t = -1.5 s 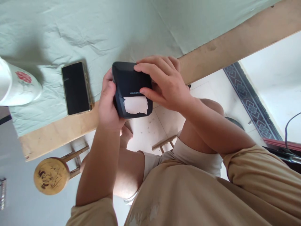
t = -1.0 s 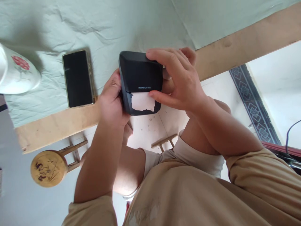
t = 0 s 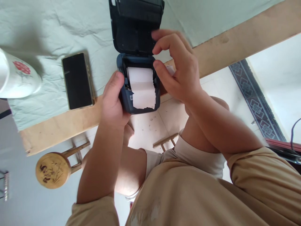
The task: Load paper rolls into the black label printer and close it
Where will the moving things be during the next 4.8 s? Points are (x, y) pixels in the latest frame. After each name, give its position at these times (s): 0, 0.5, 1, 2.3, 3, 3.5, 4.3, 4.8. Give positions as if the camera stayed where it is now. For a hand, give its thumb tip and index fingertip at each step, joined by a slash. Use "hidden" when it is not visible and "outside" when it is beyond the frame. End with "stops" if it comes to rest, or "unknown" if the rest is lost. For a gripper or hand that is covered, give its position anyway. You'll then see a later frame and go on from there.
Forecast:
paper roll with wide black core: (141, 78) (139, 77) (140, 76) (142, 78) (192, 37) (178, 47) (173, 50) (173, 50)
slim paper roll with narrow core: (171, 70) (169, 71) (175, 66) (158, 74) (205, 61) (188, 54) (201, 44) (157, 70)
left hand: (120, 70)/(131, 74) (113, 70)/(129, 73) (117, 70)/(131, 70) (123, 72)/(131, 75) (119, 71)/(133, 75) (118, 71)/(132, 74) (120, 72)/(130, 74) (121, 71)/(131, 76)
right hand: (159, 62)/(153, 58) (162, 67)/(166, 59) (164, 70)/(167, 68) (155, 79)/(141, 66) (188, 43)/(193, 45) (180, 59)/(180, 49) (194, 62)/(206, 8) (151, 78)/(159, 75)

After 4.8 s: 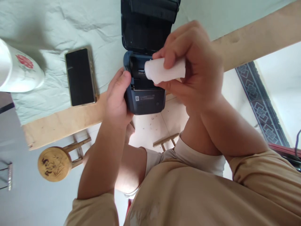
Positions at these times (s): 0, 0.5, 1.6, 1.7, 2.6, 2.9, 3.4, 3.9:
black label printer: (144, 80) (144, 81) (145, 81) (144, 81) (145, 81) (146, 81) (147, 81) (150, 82)
slim paper roll with narrow core: (165, 70) (151, 70) (146, 74) (145, 74) (147, 83) (148, 85) (150, 88) (151, 89)
left hand: (125, 69)/(136, 75) (122, 70)/(134, 72) (128, 72)/(138, 72) (127, 71)/(138, 69) (126, 76)/(137, 73) (147, 87)/(137, 71) (151, 95)/(137, 67) (149, 100)/(135, 54)
right hand: (157, 78)/(166, 75) (157, 75)/(156, 78) (162, 73)/(150, 72) (163, 71)/(150, 71) (161, 91)/(151, 98) (157, 96)/(151, 100) (153, 93)/(154, 79) (177, 63)/(186, 7)

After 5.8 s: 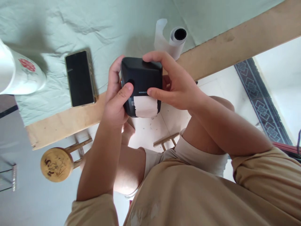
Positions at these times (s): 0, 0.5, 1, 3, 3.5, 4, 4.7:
black label printer: (142, 85) (142, 81) stops
paper roll with wide black core: (176, 43) (176, 43) (176, 43) (176, 43) (176, 43) (176, 42) (172, 57)
slim paper roll with narrow core: (145, 105) (147, 106) (142, 107) (222, 17) (204, 27) stops
left hand: (130, 84)/(126, 60) (115, 70)/(127, 63) (111, 70)/(131, 72) (118, 72)/(134, 72) (119, 72)/(135, 70) (119, 71)/(136, 71) (120, 71)/(139, 69)
right hand: (149, 92)/(142, 62) (149, 89)/(141, 53) (145, 91)/(141, 52) (204, 38)/(208, 17) (193, 46)/(195, 12) (174, 57)/(173, 27) (175, 51)/(179, 35)

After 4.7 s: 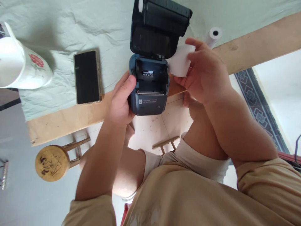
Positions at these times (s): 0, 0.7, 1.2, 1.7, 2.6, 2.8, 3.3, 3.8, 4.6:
paper roll with wide black core: (181, 61) (193, 58) (195, 45) (188, 50) (147, 87) (149, 86) (155, 100) (152, 102) (152, 99)
left hand: (131, 72)/(148, 71) (131, 72)/(144, 73) (130, 69)/(145, 70) (127, 70)/(145, 71) (138, 80)/(140, 71) (149, 89)/(139, 63) (149, 91)/(140, 64) (136, 79)/(139, 66) (124, 70)/(139, 70)
right hand: (183, 56)/(188, 41) (185, 63)/(190, 31) (193, 54)/(215, 27) (178, 69)/(186, 40) (153, 98)/(152, 98) (161, 94)/(160, 88) (178, 61)/(172, 46) (156, 90)/(154, 60) (161, 90)/(156, 59)

